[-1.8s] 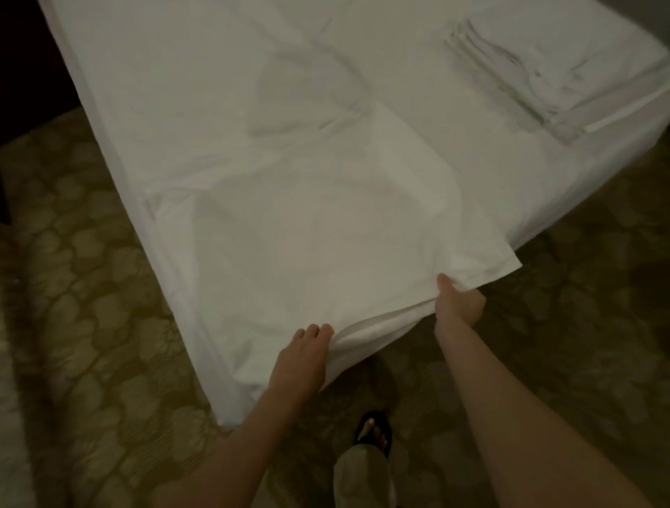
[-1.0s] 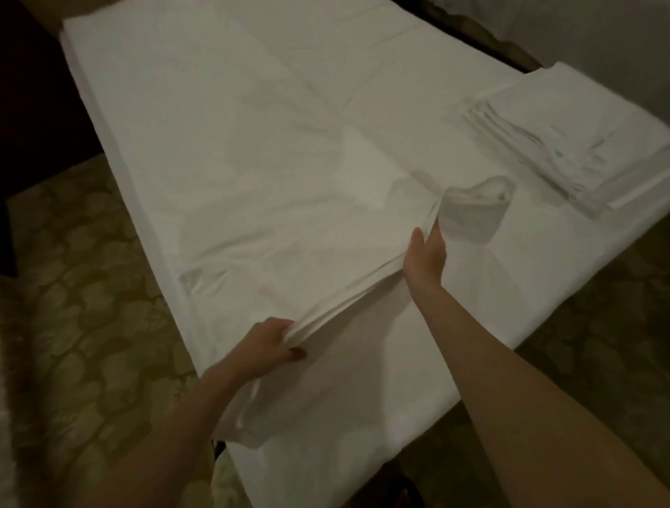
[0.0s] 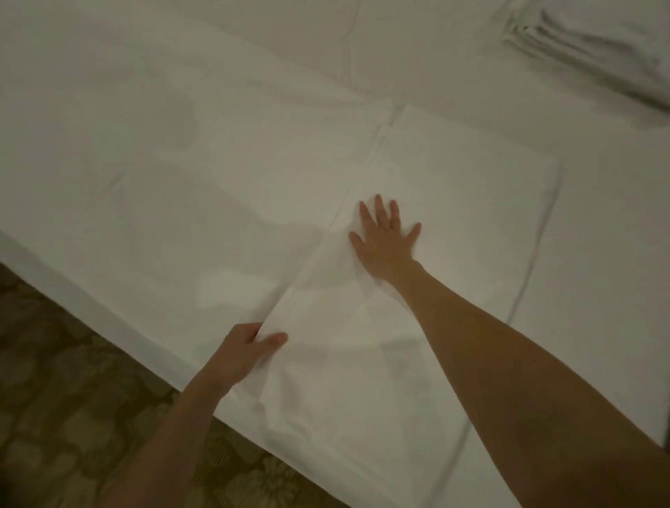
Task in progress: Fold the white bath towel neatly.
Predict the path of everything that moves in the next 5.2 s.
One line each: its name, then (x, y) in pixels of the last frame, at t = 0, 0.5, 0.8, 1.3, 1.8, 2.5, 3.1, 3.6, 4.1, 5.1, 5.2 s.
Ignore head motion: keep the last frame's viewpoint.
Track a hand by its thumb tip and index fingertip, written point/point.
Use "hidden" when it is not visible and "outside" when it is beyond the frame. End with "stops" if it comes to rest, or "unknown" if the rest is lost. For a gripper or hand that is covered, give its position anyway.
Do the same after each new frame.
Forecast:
white bath towel: (272, 246) (302, 234) (315, 241) (296, 238) (303, 238) (149, 147) (130, 133) (139, 141) (192, 145) (213, 121) (208, 114)
left hand: (285, 338)/(286, 343) (309, 301)/(300, 308) (316, 291)/(303, 307) (301, 278)/(298, 268) (376, 392)/(366, 340) (210, 139)/(267, 189) (174, 149)/(180, 183) (141, 211)/(152, 211) (258, 92)/(252, 100) (207, 124)/(207, 147) (193, 145)/(199, 167)
right hand: (353, 232)/(363, 203) (475, 256)/(490, 228) (487, 259)/(509, 231) (487, 307)/(486, 327) (482, 298)/(487, 288) (232, 109)/(278, 72) (161, 228)/(190, 229) (142, 225)/(151, 236) (334, 63)/(348, 59) (265, 48)/(293, 62) (297, 61)/(319, 72)

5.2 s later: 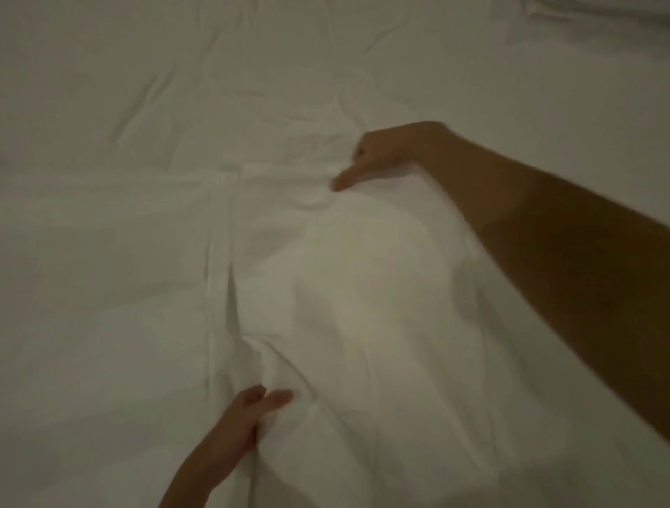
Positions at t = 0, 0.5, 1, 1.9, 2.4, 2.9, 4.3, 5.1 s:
white bath towel: (277, 335) (274, 333) (266, 340) (258, 307) (257, 305) (234, 317) (120, 306) (123, 296)
left hand: (305, 402)/(303, 401) (289, 492)/(275, 486) outside/(281, 492) outside outside (310, 457)/(270, 408) outside outside
right hand: (333, 186)/(363, 181) (395, 187)/(416, 179) (394, 235)/(397, 196) outside/(457, 494) outside (466, 409)/(461, 405) outside/(55, 466) outside

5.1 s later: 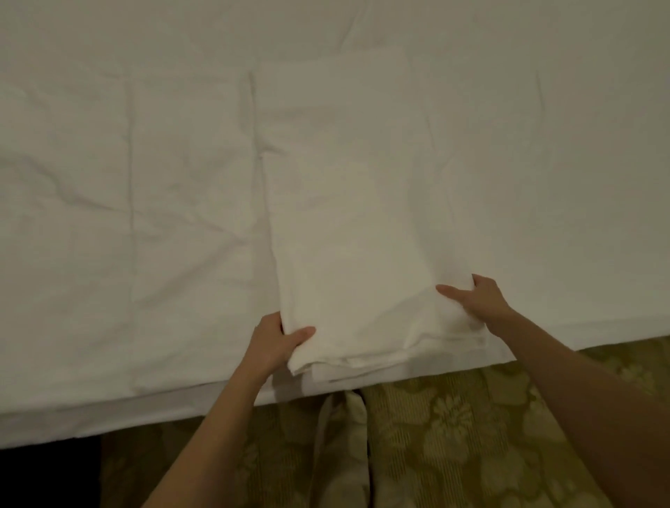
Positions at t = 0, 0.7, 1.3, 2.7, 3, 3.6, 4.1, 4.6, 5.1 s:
white bath towel: (256, 225) (278, 259) (291, 245) (261, 249) (201, 245) (201, 245) (201, 245) (261, 244) (274, 254)
left hand: (313, 327)/(301, 315) (279, 182)/(279, 190) (275, 99)/(268, 104) (323, 345)/(295, 328) (278, 298)/(261, 279) (78, 208)/(90, 205) (257, 216)/(256, 202) (292, 248)/(277, 221) (298, 220)/(295, 229)
right hand: (436, 287)/(450, 283) (416, 159)/(422, 172) (399, 81)/(408, 87) (415, 288)/(421, 256) (459, 271)/(450, 233) (281, 207)/(301, 190) (337, 205)/(351, 195) (425, 215)/(453, 211) (391, 171)/(389, 159)

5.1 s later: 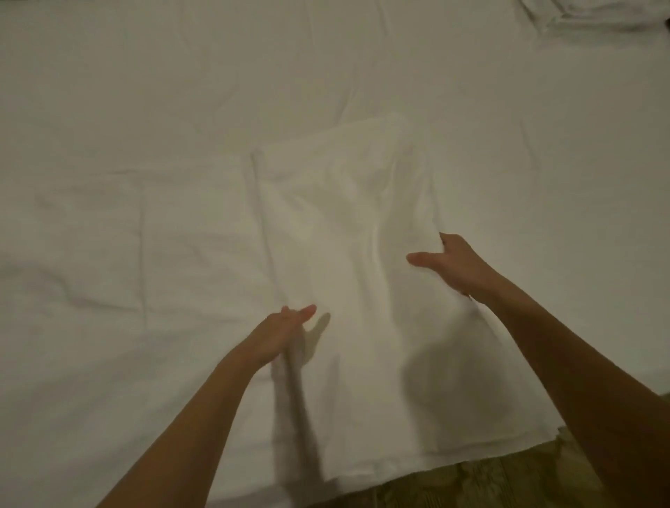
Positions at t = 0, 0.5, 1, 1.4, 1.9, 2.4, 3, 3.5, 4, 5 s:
white bath towel: (283, 319) (166, 350) (120, 335) (126, 336) (125, 323) (142, 336) (177, 338) (182, 336) (163, 336) (256, 304)
left hand: (315, 309)/(310, 312) (115, 228)/(197, 249) (92, 381)/(93, 381) (77, 423)/(75, 417) (93, 473)/(90, 457) (76, 331)/(66, 347) (71, 201)/(68, 202) (75, 203)/(59, 201) (150, 298)/(132, 276) (410, 225)/(390, 207)
right hand: (406, 256)/(403, 243) (138, 284)/(139, 258) (135, 360)/(138, 334) (248, 346)/(286, 336) (258, 437)/(274, 423) (241, 311)/(255, 328) (207, 165)/(223, 169) (217, 169)/(228, 176) (229, 259)/(242, 263) (400, 228)/(399, 227)

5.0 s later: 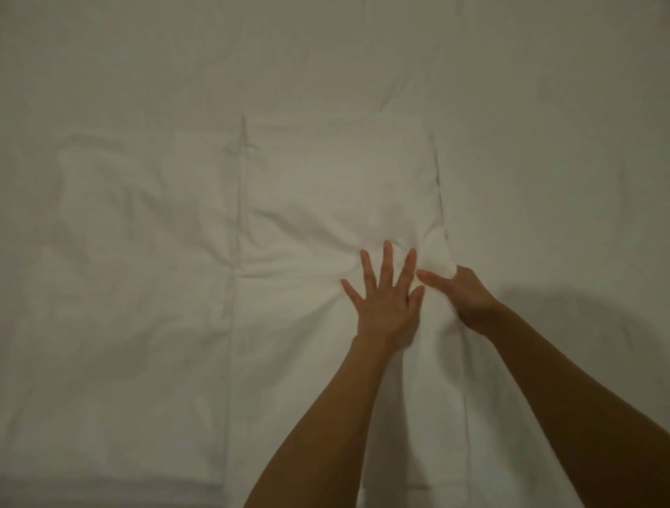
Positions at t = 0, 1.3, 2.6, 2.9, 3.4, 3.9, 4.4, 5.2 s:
white bath towel: (262, 304) (309, 303) (328, 281) (319, 289) (310, 300) (303, 307) (147, 344) (163, 285)
left hand: (425, 282)/(409, 247) (316, 200)/(315, 207) (335, 285)/(325, 282) (329, 311)/(323, 305) (323, 423)/(300, 403) (328, 335)/(313, 323) (97, 205)/(185, 219) (84, 315)/(87, 311)
right hand: (416, 276)/(418, 270) (480, 263)/(507, 270) (473, 256)/(477, 275) (477, 340)/(482, 346) (475, 421)/(487, 423) (473, 322)/(476, 310) (175, 291)/(205, 240) (214, 305)/(235, 288)

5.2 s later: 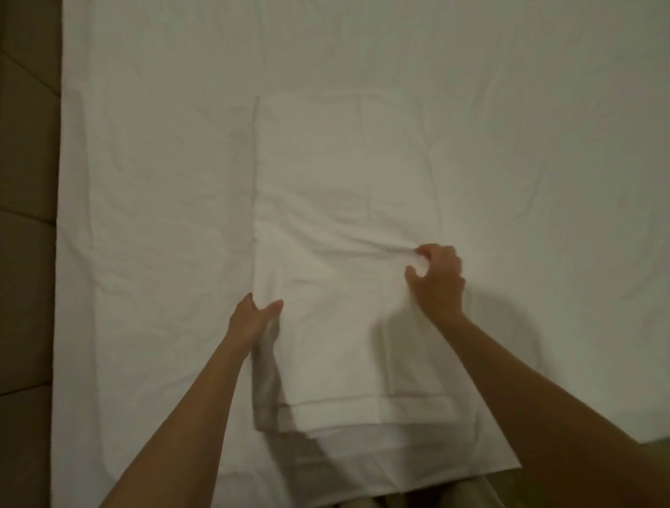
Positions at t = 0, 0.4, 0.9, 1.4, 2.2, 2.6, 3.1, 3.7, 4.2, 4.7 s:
white bath towel: (351, 262) (353, 260) (352, 250) (356, 253) (347, 237) (346, 239) (347, 247) (359, 264) (373, 228) (350, 146)
left hand: (287, 299)/(267, 301) (280, 324)/(274, 326) (295, 381)/(279, 364) (292, 373)/(277, 361) (271, 130)/(266, 141) (277, 164)/(263, 178) (301, 290)/(282, 301) (306, 395)/(275, 365) (245, 278)/(256, 256) (227, 72)/(267, 120)
right hand: (408, 270)/(419, 254) (418, 292)/(431, 290) (426, 364)/(433, 343) (427, 313)/(428, 319) (407, 101)/(412, 117) (399, 133)/(406, 146) (411, 262)/(415, 263) (443, 375)/(449, 357) (512, 249)/(493, 237) (436, 81)/(424, 88)

